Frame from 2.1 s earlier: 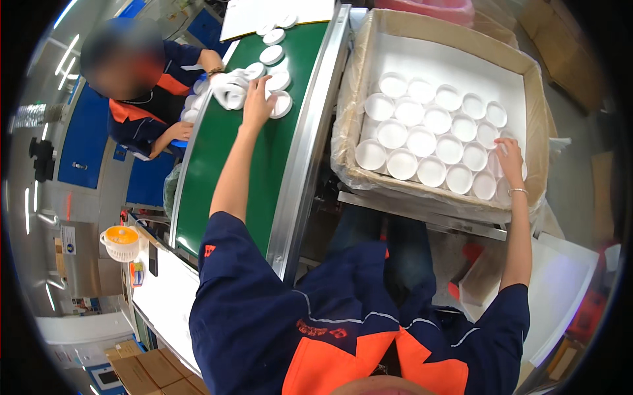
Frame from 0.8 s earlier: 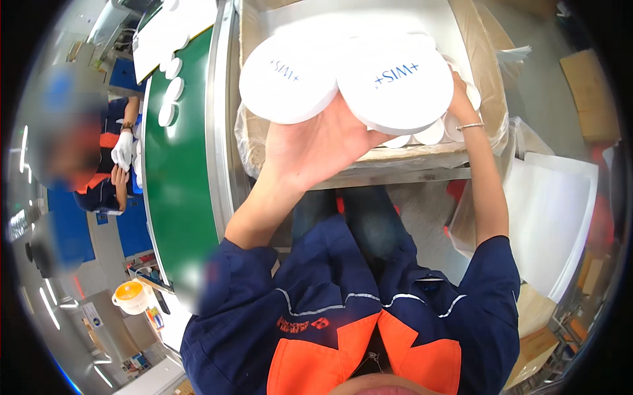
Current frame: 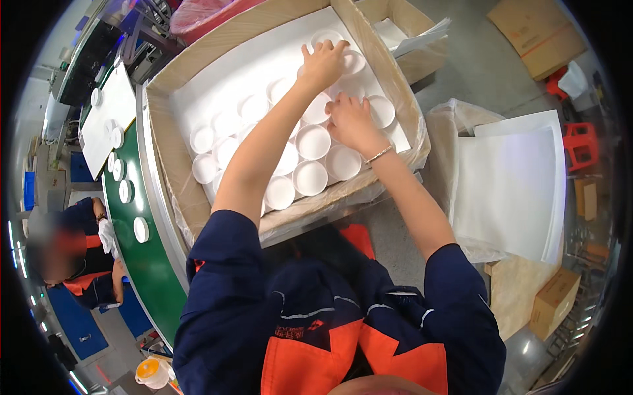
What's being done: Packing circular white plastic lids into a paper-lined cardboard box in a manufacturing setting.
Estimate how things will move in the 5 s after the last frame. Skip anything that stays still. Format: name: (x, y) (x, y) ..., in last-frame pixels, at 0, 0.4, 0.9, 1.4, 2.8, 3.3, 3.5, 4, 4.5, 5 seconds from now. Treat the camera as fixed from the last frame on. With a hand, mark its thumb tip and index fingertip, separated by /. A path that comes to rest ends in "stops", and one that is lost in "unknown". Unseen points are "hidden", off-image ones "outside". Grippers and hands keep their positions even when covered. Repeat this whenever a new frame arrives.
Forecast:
white round lid with blue logo: (327, 42) (323, 49) (321, 54) stops
white round lid with blue logo: (216, 176) (229, 204) (243, 229) (240, 267) outside stops
small thin brush: hidden hidden hidden hidden hidden hidden hidden (197, 391) (209, 381) (221, 388)
left hand: (336, 59)/(342, 48) (330, 56)/(326, 53) (273, 205)/(313, 223) (226, 310)/(267, 335) (238, 386)/(233, 387) (275, 394)/outside outside (197, 393)/(199, 391) (209, 382)/(210, 381) (225, 383)/(225, 382)
right hand: (333, 123)/(331, 112) (331, 116)/(329, 105) (339, 108)/(336, 100) (343, 103)/(339, 97) (355, 82)/(347, 75) (356, 83)/(348, 77) (356, 91)/(348, 86) (356, 87)/(348, 80) (358, 82)/(349, 76) (358, 83)/(350, 75)

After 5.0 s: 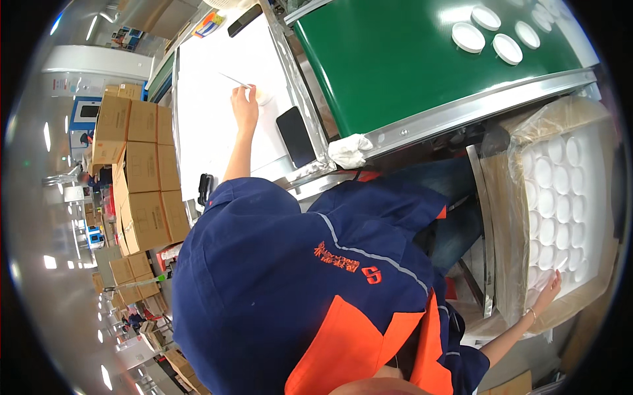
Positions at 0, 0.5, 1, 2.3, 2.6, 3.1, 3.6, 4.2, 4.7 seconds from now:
white round lid with blue logo: (261, 96) hidden hidden hidden hidden hidden outside outside hidden
small thin brush: (240, 83) (239, 94) (202, 94) hidden hidden hidden hidden hidden hidden
bunch of three white lids: (487, 36) (487, 36) (487, 36) (487, 36) (487, 36) (487, 36) (487, 36) (487, 36) (501, 62)
left hand: (252, 88)/(251, 88) (247, 89)/(246, 89) (224, 88)/(227, 88) (239, 124)/(239, 126) (254, 100)/(243, 91) (259, 83)/(248, 77) outside outside (422, 43)/(450, 35)
right hand: (553, 277)/(557, 271) (552, 277)/(557, 270) (552, 277)/(557, 269) (551, 278)/(556, 271) (551, 280)/(556, 274) (543, 277)/(549, 273) (543, 286)/(545, 283) (544, 287)/(545, 284) (550, 271)/(553, 269)

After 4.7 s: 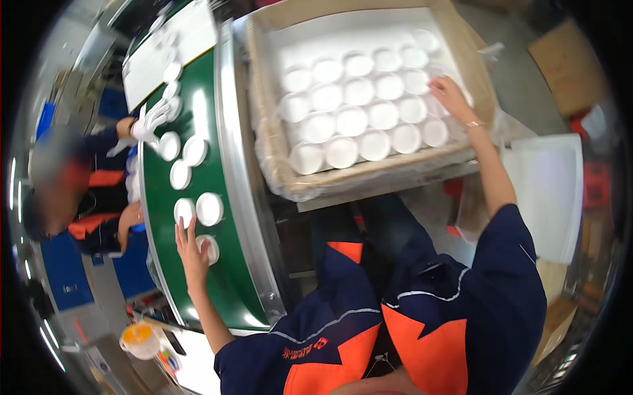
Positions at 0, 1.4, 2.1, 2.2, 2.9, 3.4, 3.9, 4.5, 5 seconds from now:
bunch of three white lids: (200, 221) (311, 216) (321, 221) (312, 182) (288, 60) (297, 42) (291, 47) (294, 49) (292, 52)
left hand: (203, 247)/(194, 223) (280, 231)/(300, 185) (272, 245)/(315, 200) unknown
right hand: (431, 88)/(428, 83) (434, 66)/(431, 53) (421, 65)/(421, 58) (420, 65)/(420, 57) (421, 74)/(419, 64) (453, 53)/(451, 47) (439, 52)/(437, 47) (425, 73)/(427, 67) (423, 70)/(424, 67)

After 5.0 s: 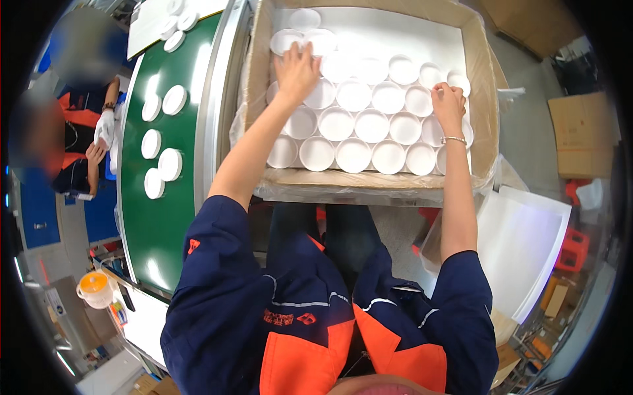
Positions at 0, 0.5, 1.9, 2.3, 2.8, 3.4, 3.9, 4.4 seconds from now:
bunch of four white lids: (157, 158) (160, 164) (165, 160) (162, 161) (164, 140) (159, 145) (259, 216) (263, 211)
left hand: (318, 62)/(307, 42) (173, 163)/(147, 156) (168, 153)/(156, 141) (166, 166)/(149, 156) (165, 154)/(161, 132) (162, 153)/(158, 136) (228, 219)/(264, 189) (228, 215)/(268, 189)

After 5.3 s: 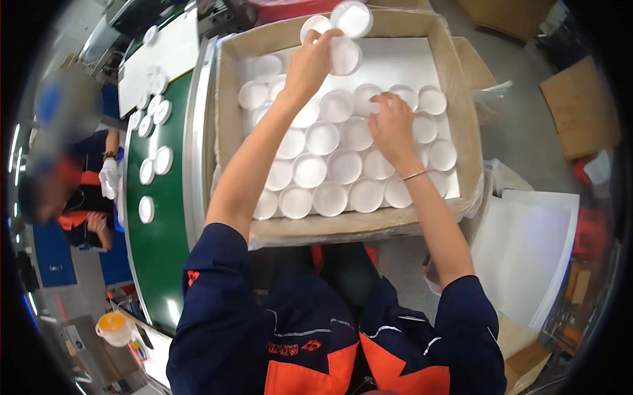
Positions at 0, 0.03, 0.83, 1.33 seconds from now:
bunch of four white lids: (336, 37) (344, 41) (333, 65) (325, 69)
left hand: (323, 53)/(330, 37) (330, 53)/(342, 39) (339, 64)/(330, 56) (273, 164)/(265, 138)

